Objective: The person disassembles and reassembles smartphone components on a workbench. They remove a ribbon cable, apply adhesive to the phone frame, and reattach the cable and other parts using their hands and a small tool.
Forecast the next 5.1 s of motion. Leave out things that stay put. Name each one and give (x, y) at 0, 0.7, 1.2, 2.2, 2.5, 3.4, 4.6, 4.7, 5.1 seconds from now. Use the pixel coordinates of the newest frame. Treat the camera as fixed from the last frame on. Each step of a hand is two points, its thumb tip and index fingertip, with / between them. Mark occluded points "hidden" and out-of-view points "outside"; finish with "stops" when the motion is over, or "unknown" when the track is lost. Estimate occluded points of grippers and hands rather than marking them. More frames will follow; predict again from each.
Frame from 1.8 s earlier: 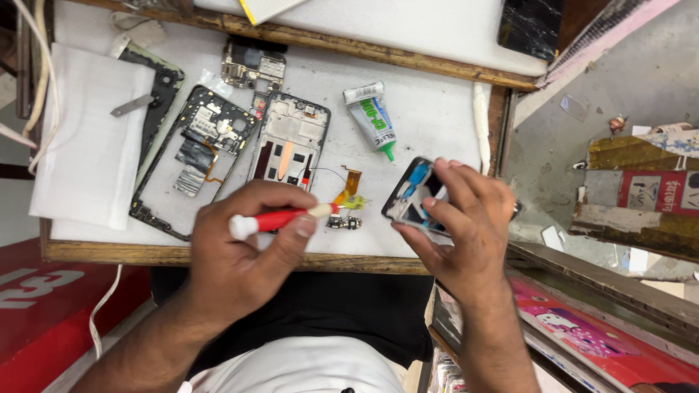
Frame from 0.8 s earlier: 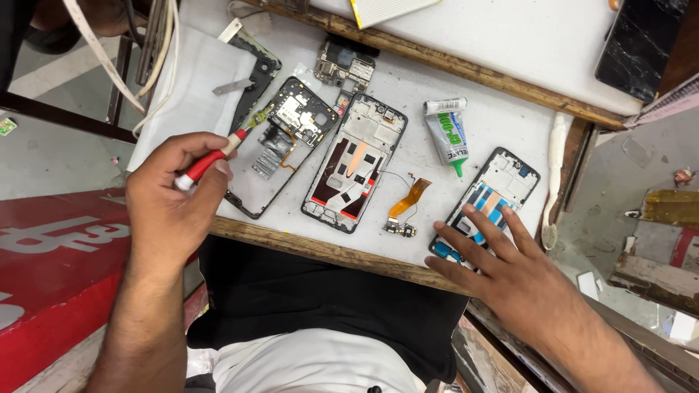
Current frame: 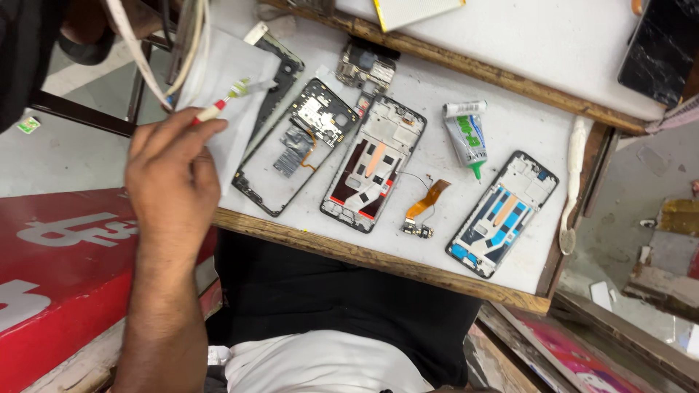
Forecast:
red and white screwdriver: (212, 110) (220, 118) (220, 118) hidden hidden (236, 74) (229, 110) stops
phone frame with red film: (374, 164) (374, 164) (376, 156) (329, 251) (341, 220) (391, 176) (447, 179) (448, 179) (471, 192)
small flat metal blade: (260, 86) (260, 86) (260, 86) (267, 89) (260, 93) hidden hidden hidden (367, 235)
left hand: (194, 146)/(215, 125) (291, 153)/(288, 127) (369, 234)/(371, 191) (262, 98)/(259, 84) (256, 100)/(254, 87) (240, 49)/(244, 45) (362, 243)/(361, 231) (364, 242)/(362, 234) (367, 243)/(361, 226)
right hand: (394, 362)/(373, 337) (383, 354)/(374, 331) (397, 290)/(391, 269) (372, 283)/(328, 252) (366, 273)/(336, 230) (413, 221)/(384, 194) (408, 237)/(419, 203) (403, 238)/(423, 203) (408, 230)/(442, 198)

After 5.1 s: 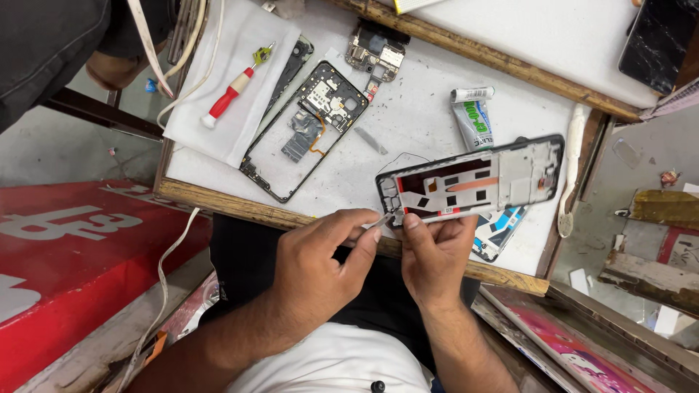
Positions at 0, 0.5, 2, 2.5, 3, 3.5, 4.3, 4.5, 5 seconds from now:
phone frame with red film: (470, 182) (481, 210) (477, 201) (474, 198) (455, 187) (440, 180) (416, 165) (413, 165) (408, 163)
small flat metal blade: (377, 223) (387, 211) (395, 228) (396, 226) (350, 203) hidden hidden hidden hidden
left hand: (376, 231)/(371, 214) (383, 225)/(376, 211) (389, 234)/(385, 228) (388, 234)/(384, 228) (361, 210)/(358, 198) (377, 228)/(375, 203) (364, 213)/(371, 196) (357, 213)/(366, 201) (355, 211)/(361, 201)
right hand: (412, 219)/(445, 187) (407, 216)/(428, 192) (412, 224)/(417, 206) (415, 220)/(415, 205) (429, 211)/(411, 188) (402, 210)/(393, 184) (388, 202)/(374, 191) (386, 202)/(371, 198) (388, 203)/(371, 202)

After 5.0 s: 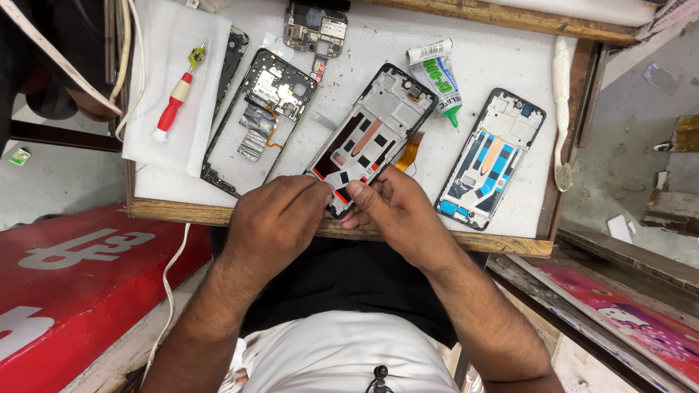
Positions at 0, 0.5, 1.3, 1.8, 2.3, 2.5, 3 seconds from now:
phone frame with red film: (371, 139) (341, 133) stops
left hand: (324, 197)/(324, 186) (327, 199)/(326, 189) (431, 247)/(448, 233) (444, 259)/(462, 243) (446, 258)/(453, 243) (443, 225)/(451, 209) (455, 220)/(468, 203)
right hand: (358, 183)/(345, 185) (373, 195)/(385, 172) (444, 253)/(417, 244) (437, 262)/(425, 257) (455, 267)/(447, 257) (543, 267)/(549, 265) (562, 249)/(567, 239)

